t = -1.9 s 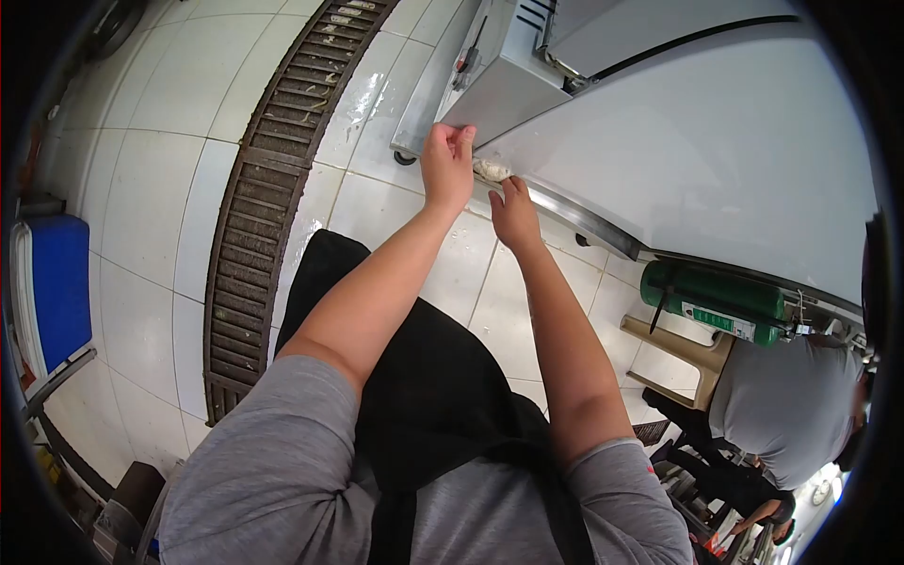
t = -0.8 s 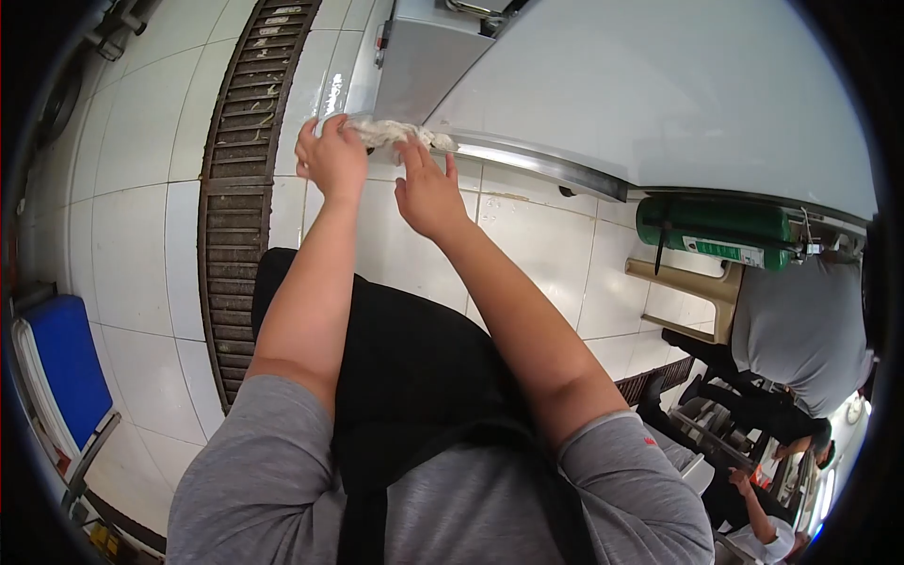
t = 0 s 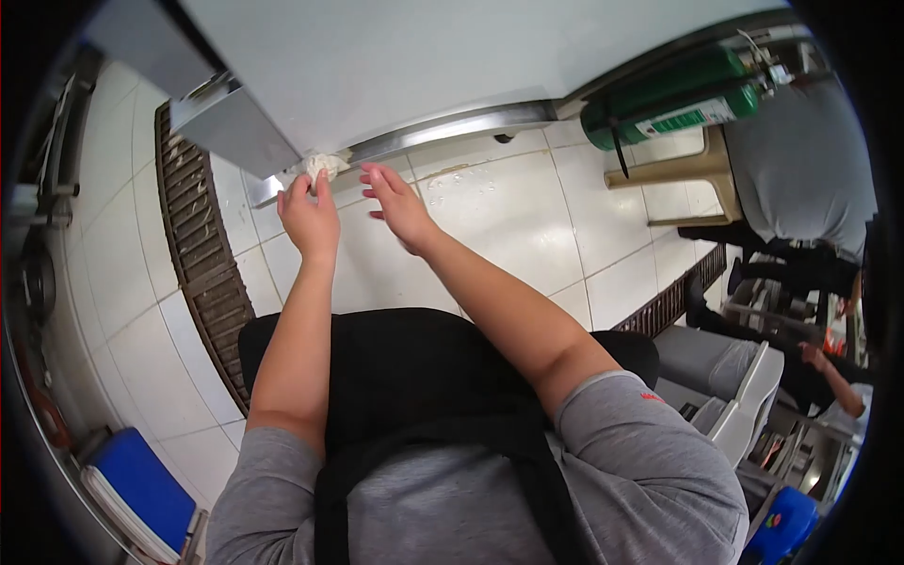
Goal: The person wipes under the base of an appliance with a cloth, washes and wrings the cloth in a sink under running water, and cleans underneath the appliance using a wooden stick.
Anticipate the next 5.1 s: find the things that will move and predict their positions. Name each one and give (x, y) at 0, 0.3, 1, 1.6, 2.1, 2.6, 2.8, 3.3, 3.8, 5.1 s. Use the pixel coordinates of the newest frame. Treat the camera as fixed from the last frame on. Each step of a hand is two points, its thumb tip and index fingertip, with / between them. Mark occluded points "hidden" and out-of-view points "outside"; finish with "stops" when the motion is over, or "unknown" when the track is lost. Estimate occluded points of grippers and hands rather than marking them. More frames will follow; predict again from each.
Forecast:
white cleaning cloth: (326, 165) (365, 158) (444, 135) (490, 113) (520, 109) (539, 114) (539, 122) (521, 120) stops
left hand: (323, 175)/(316, 182) (389, 191)/(385, 179) unknown
right hand: (364, 180)/(364, 168) (384, 147)/(380, 144) (450, 149)/(442, 146) (484, 118)/(492, 109) (513, 116)/(516, 115) (561, 111)/(556, 109) (579, 100)/(580, 95) (581, 89)/(575, 87) (581, 91)/(573, 91) (553, 115)/(557, 115)

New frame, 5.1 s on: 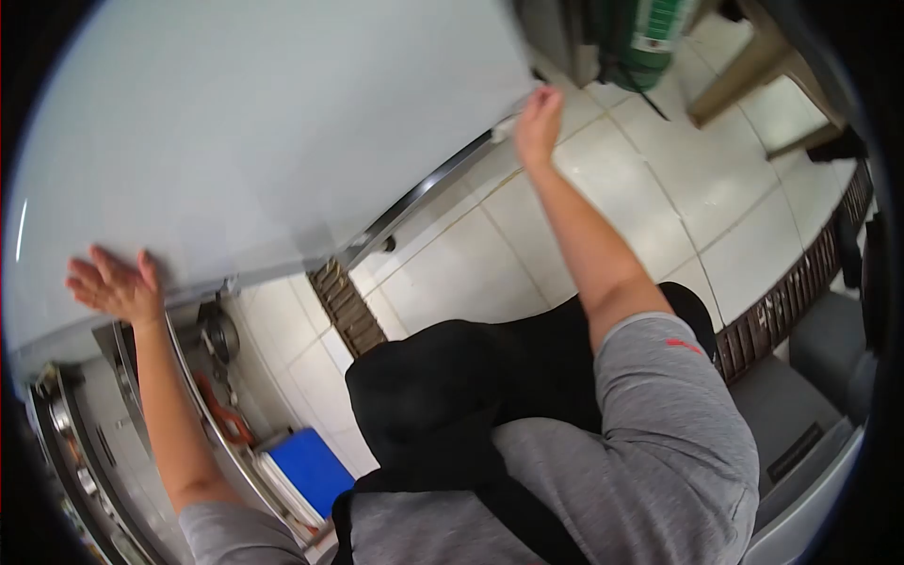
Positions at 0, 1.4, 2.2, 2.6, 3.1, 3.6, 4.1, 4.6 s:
white cleaning cloth: (506, 129) (553, 86) (556, 104) (565, 84) (596, 220) (569, 345) (414, 561) (420, 536)
left hand: (146, 248)/(91, 243) (152, 278)/(96, 248) (155, 265)/(96, 252) (154, 268)/(98, 248) (166, 274)/(103, 250) (225, 400)/(164, 318) (381, 553)/(385, 512) outside
right hand: (531, 96)/(539, 91) (561, 50)/(558, 46) (545, 79)/(535, 62) (592, 72)/(568, 68) (608, 206)/(598, 226) (501, 404)/(510, 401) outside (454, 495)/(458, 462)

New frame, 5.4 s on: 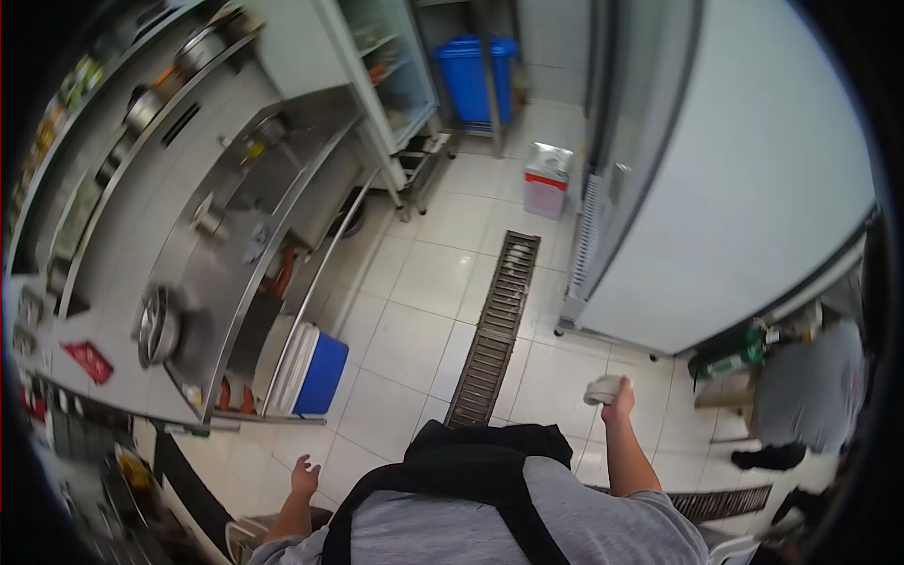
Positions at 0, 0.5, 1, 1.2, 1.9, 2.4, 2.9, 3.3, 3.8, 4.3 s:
white cleaning cloth: (603, 390) (485, 231) (243, 218) (248, 197) (267, 168) (272, 191) (261, 155) (252, 154) (257, 155) (261, 155)
left hand: (319, 468)/(306, 455) (321, 381)/(319, 378) (221, 222)/(245, 217) (234, 203)/(247, 195) (278, 163)/(279, 167) (284, 189)/(281, 195) (252, 154)/(262, 153) (251, 158)/(250, 160) (244, 151)/(235, 161) (252, 157)/(272, 160)
right hand: (628, 375)/(619, 375) (490, 215)/(492, 213) (238, 215)/(239, 214) (241, 183)/(243, 186) (254, 169)/(257, 173) (262, 188)/(269, 192) (262, 163)/(263, 163) (256, 137)/(255, 143) (259, 152)/(256, 155) (251, 149)/(253, 153)

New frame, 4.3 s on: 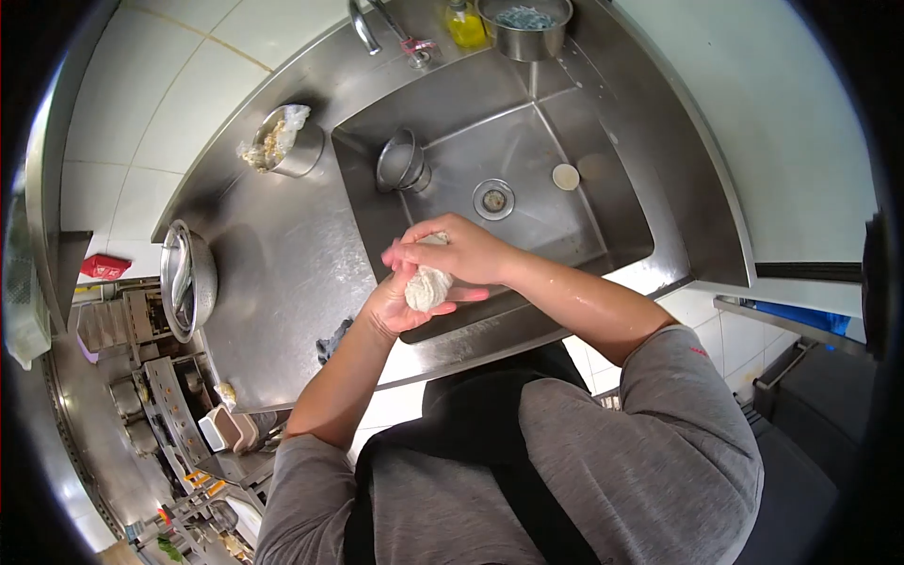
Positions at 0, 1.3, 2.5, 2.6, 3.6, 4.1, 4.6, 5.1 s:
white cleaning cloth: (428, 280) (445, 271) hidden hidden (456, 394) (573, 465) (546, 501) (473, 496)
left hand: (400, 255)/(459, 257) (463, 274)/(472, 268) (461, 247)/(467, 245) (456, 249)/(463, 249) (442, 389)/(450, 358) (566, 480)/(570, 463) (558, 530)/(583, 501) (437, 491)/(442, 477)
right hand: (403, 252)/(406, 266) (429, 231)/(432, 248) (438, 224)/(444, 231) (434, 227)/(441, 232) (488, 409)/(493, 394) (615, 481)/(616, 475) (587, 487)/(560, 468) (519, 500)/(516, 497)

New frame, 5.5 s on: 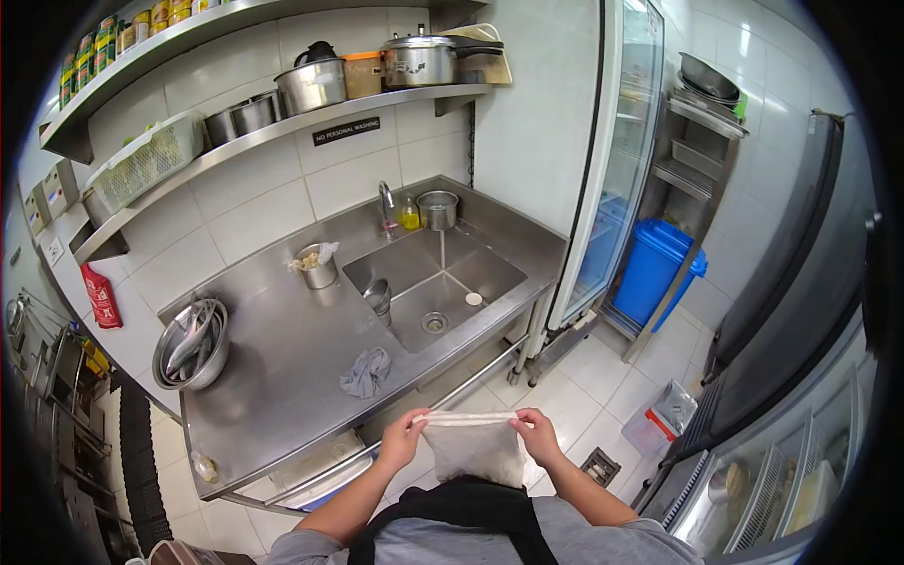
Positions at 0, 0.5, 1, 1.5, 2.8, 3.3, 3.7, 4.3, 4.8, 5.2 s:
white cleaning cloth: (473, 445) (447, 475) (315, 542) outside (106, 473) (88, 510) hidden hidden hidden hidden
left hand: (428, 423)/(427, 410) (404, 472)/(398, 479) (269, 547)/(273, 547) outside (80, 475)/(82, 474) (88, 511)/(88, 512) unknown
right hand: (514, 419)/(514, 421) (480, 468)/(485, 455) (357, 517)/(347, 510) (222, 537)/(217, 531) (126, 445)/(128, 448) (108, 445)/(109, 444) (124, 438)/(126, 435) unknown

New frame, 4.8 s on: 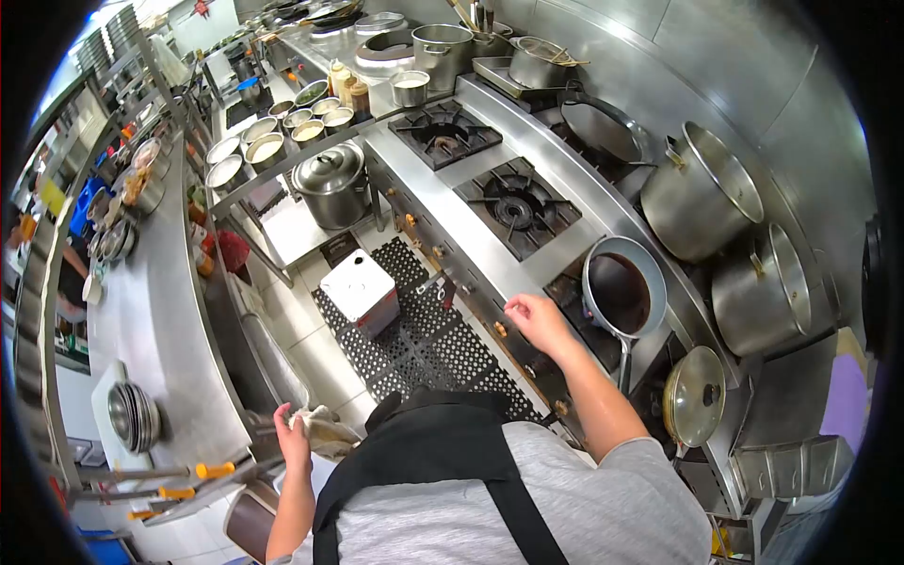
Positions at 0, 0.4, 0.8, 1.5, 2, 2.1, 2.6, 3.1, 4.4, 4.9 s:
white cleaning cloth: (326, 431) (304, 349) (303, 349) (301, 349) (289, 410) (292, 423) (347, 557) outside hidden hidden
long wooden stick: (564, 61) (564, 61) (564, 61) (553, 32) (386, 201) (376, 232) (402, 338) outside hidden hidden
left hand: (299, 417)/(291, 406) (275, 361)/(276, 357) (294, 409)/(291, 412) (288, 368)/(294, 365) (288, 423)/(279, 404) (291, 439)/(278, 418) outside/(302, 562) outside unknown
right hand: (509, 312)/(510, 309) (530, 128)/(528, 128) (547, 56)/(561, 59) (572, 11)/(574, 14) (455, 188)/(444, 185) (456, 219)/(443, 213) (522, 307)/(504, 307) (384, 532)/(390, 537) outside unknown

